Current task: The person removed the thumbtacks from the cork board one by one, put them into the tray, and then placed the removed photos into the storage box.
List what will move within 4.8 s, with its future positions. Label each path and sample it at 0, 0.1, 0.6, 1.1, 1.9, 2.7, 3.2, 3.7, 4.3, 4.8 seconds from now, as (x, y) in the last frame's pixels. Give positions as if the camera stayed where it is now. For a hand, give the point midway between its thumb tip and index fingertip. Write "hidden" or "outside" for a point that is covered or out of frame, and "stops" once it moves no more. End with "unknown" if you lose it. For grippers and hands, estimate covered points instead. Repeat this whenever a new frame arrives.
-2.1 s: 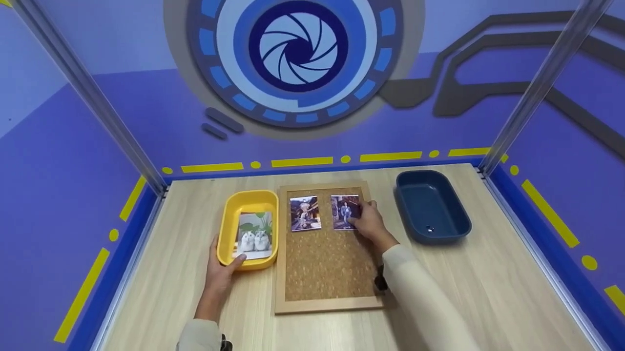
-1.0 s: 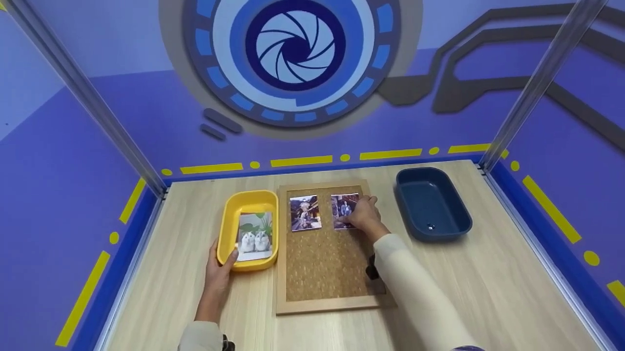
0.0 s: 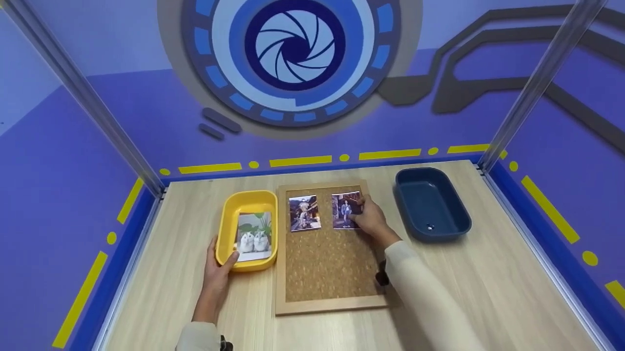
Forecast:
photo of a figure in a blue suit: (347, 211) (347, 210) (348, 211) (348, 211) (348, 211) (348, 212) (348, 211) (347, 212) (348, 215) (328, 212)
right hand: (358, 213) (359, 213) (361, 213) (361, 214) (361, 214) (361, 213) (362, 213) (363, 213) (363, 216) (343, 213)

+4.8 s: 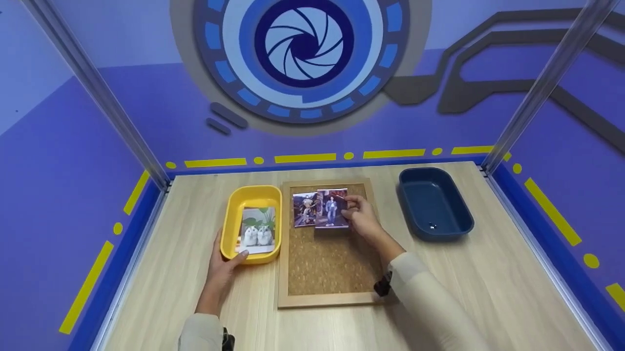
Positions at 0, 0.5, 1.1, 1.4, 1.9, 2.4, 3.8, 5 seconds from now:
photo of a figure in a blue suit: (332, 209) (304, 212) (272, 223) (261, 224) stops
right hand: (347, 210) (318, 214) (286, 222) (274, 220) (278, 226) (295, 219) (355, 221) (348, 218)

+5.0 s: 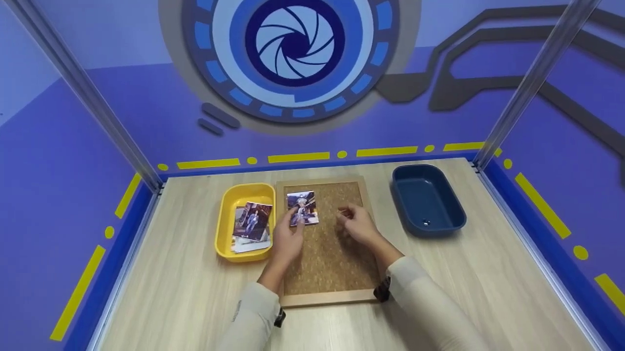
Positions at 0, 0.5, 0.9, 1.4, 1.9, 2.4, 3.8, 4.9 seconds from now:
right hand: (342, 216) (339, 217) (333, 218) (323, 217) (320, 213) (315, 208) (307, 201) (306, 199)

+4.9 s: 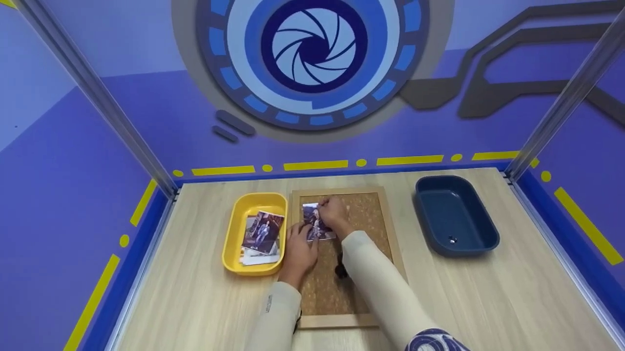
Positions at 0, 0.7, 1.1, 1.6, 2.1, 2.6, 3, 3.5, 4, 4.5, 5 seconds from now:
small metal thumbtack: hidden hidden hidden hidden hidden (326, 204) (339, 204) (393, 207) (441, 207) hidden hidden
right hand: (322, 209) (323, 211) (323, 211) (324, 212) (326, 210) (330, 210) (341, 210) (397, 212) (445, 213) (457, 230) (462, 236)

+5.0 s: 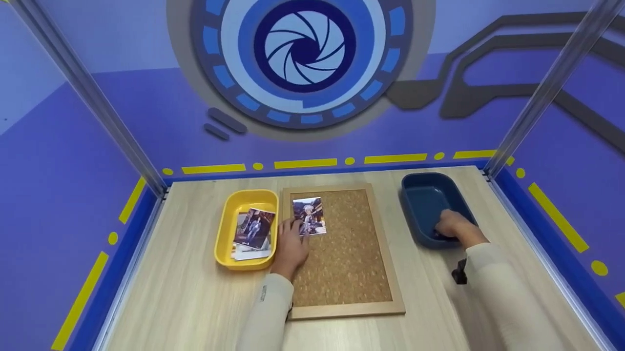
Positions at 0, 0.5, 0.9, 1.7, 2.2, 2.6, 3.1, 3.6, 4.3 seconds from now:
right hand: (445, 229) (446, 226) (438, 212) (358, 222) (336, 225) (329, 220) (325, 215) stops

